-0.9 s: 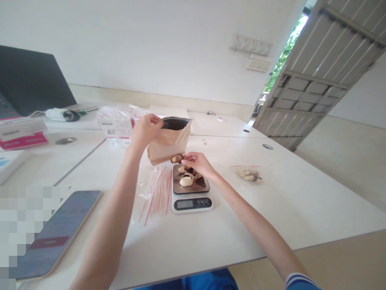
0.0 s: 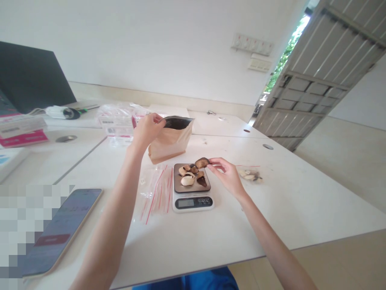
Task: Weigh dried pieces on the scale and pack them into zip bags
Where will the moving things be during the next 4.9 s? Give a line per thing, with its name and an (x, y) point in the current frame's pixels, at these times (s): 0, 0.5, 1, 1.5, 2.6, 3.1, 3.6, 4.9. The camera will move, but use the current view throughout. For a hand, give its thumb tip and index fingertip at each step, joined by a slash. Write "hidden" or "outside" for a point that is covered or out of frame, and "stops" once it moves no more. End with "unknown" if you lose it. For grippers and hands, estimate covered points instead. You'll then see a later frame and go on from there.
clear zip bag with red seal: hidden hidden hidden hidden hidden hidden (146, 190) (175, 169)
oblong brown dried piece: (202, 163) (227, 193) (229, 193) (196, 184) stops
small dark dried strip: hidden hidden hidden hidden (231, 195) (228, 198) (235, 195) (261, 199)
left hand: (165, 122)/(165, 121) (165, 122)/(165, 123) (166, 123)/(165, 125) (166, 123)/(166, 125) (164, 111)/(161, 109) (183, 111)/(185, 112) (153, 201)/(153, 186) (171, 183)/(167, 167)
right hand: (208, 165)/(207, 163) (232, 196)/(232, 195) (234, 198)/(235, 197) (200, 185)/(200, 185) (232, 195)/(233, 192) (229, 199)/(227, 195) (238, 197)/(234, 195) (180, 190)/(181, 184)

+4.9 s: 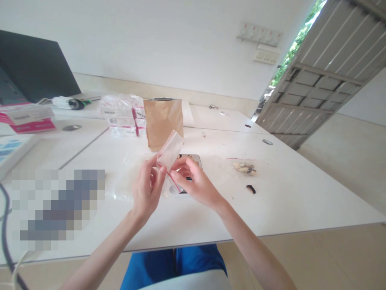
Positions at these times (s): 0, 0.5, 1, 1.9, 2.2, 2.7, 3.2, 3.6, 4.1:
clear zip bag with red seal: (169, 158) (162, 155) (172, 163) (153, 170) (155, 170) (156, 172) (157, 176) (161, 180) (160, 178)
oblong brown dried piece: (191, 172) (191, 172) (191, 172) (191, 172) (191, 172) (187, 143) (157, 183) stops
left hand: (163, 168)/(161, 154) (170, 173)/(161, 147) (150, 156)/(156, 149) (137, 161)/(137, 160) (136, 162)/(138, 163) (143, 165)/(143, 163) (143, 171)/(146, 162) (147, 180)/(147, 168) (147, 177)/(145, 166)
right hand: (169, 173)/(172, 169) (167, 165)/(171, 171) (188, 153)/(194, 163) (189, 174)/(181, 162) (193, 173)/(192, 168) (190, 150)/(190, 140) (197, 172)/(192, 168) (200, 173)/(195, 172) (196, 174)/(193, 167)

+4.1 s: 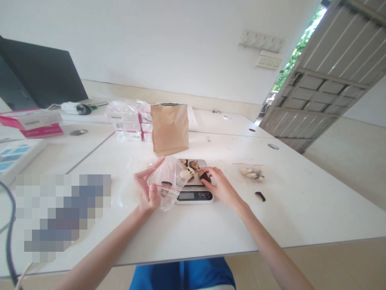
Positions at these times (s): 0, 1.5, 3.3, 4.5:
clear zip bag with red seal: (167, 184) (164, 178) (159, 182) (186, 184)
round pale dried slice: (186, 175) (186, 175) (190, 158) (182, 189)
left hand: (155, 184)/(154, 172) (150, 177)/(150, 168) (146, 170)/(149, 166) (166, 180)/(172, 171)
right hand: (204, 180)/(200, 172) (186, 159)/(181, 160) (186, 164)/(188, 153) (190, 182)/(189, 178)

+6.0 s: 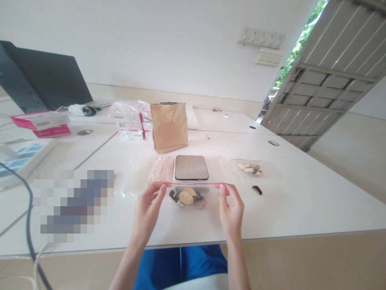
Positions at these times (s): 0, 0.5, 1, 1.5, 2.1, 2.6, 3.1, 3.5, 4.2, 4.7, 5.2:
clear zip bag with red seal: (189, 198) (185, 196) (189, 196) (188, 195) (187, 196) (186, 197) (187, 199) (185, 199) (184, 199) (183, 194) (208, 188)
round pale dried slice: (186, 197) (183, 198) (189, 197) (188, 197) (187, 197) (185, 198) (185, 202) (183, 202) (183, 202) (182, 199) (209, 189)
left hand: (168, 184)/(170, 187) (167, 186)/(168, 189) (173, 187)/(175, 185) (172, 186)/(174, 182) (175, 187)/(178, 183) (173, 186)/(174, 183) (178, 189)/(180, 189) (176, 189)/(178, 186) (181, 188)/(184, 191) (183, 186)/(184, 188) (194, 166)/(202, 182)
right hand: (222, 187)/(217, 188) (212, 186)/(210, 187) (211, 184)/(208, 184) (206, 184)/(204, 185) (202, 186)/(198, 184) (201, 187)/(199, 187) (196, 190)/(192, 189) (194, 191)/(192, 189) (189, 190)/(186, 191) (185, 188)/(184, 189) (225, 166)/(216, 176)

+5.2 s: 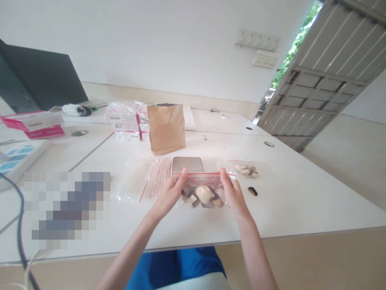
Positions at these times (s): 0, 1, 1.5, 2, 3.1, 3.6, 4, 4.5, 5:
brown kraft paper pouch: (166, 129) (166, 129) (168, 130) (172, 136) (179, 152) (180, 153) (182, 154) (181, 152) (176, 147)
clear zip bag with red seal: (203, 192) (243, 168) stops
small dark dried strip: (253, 191) (253, 191) (251, 191) (196, 162) hidden hidden hidden hidden hidden
round pale dried slice: (204, 193) (246, 167) stops
handful of brown dried slices: hidden hidden hidden hidden hidden hidden (179, 161) (180, 158) (190, 160)
left hand: (190, 169)/(198, 185) (161, 111)/(159, 96) (160, 108)/(163, 112) (171, 115)/(169, 111) (168, 149)/(182, 146) (170, 149)/(184, 144) (174, 150)/(186, 148) (171, 148)/(184, 143) (166, 143)/(178, 137)
right hand: (221, 168)/(212, 179) (248, 157)/(252, 156) (249, 191)/(246, 189) (192, 167)/(191, 166) unknown

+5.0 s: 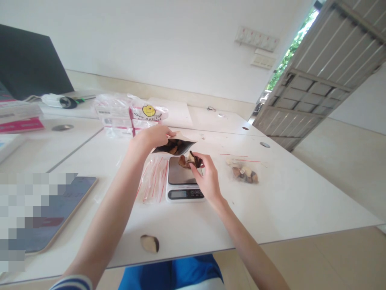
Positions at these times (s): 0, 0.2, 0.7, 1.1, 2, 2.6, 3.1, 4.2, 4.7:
handful of brown dried slices: (189, 161) (197, 163) (198, 166) (181, 173) (187, 171) stops
right hand: (194, 164)/(192, 154) (200, 166)/(199, 157) (200, 167)/(196, 159) (184, 174)/(181, 160) (194, 167)/(195, 159) (182, 169)/(181, 164) (178, 161)/(176, 159) unknown

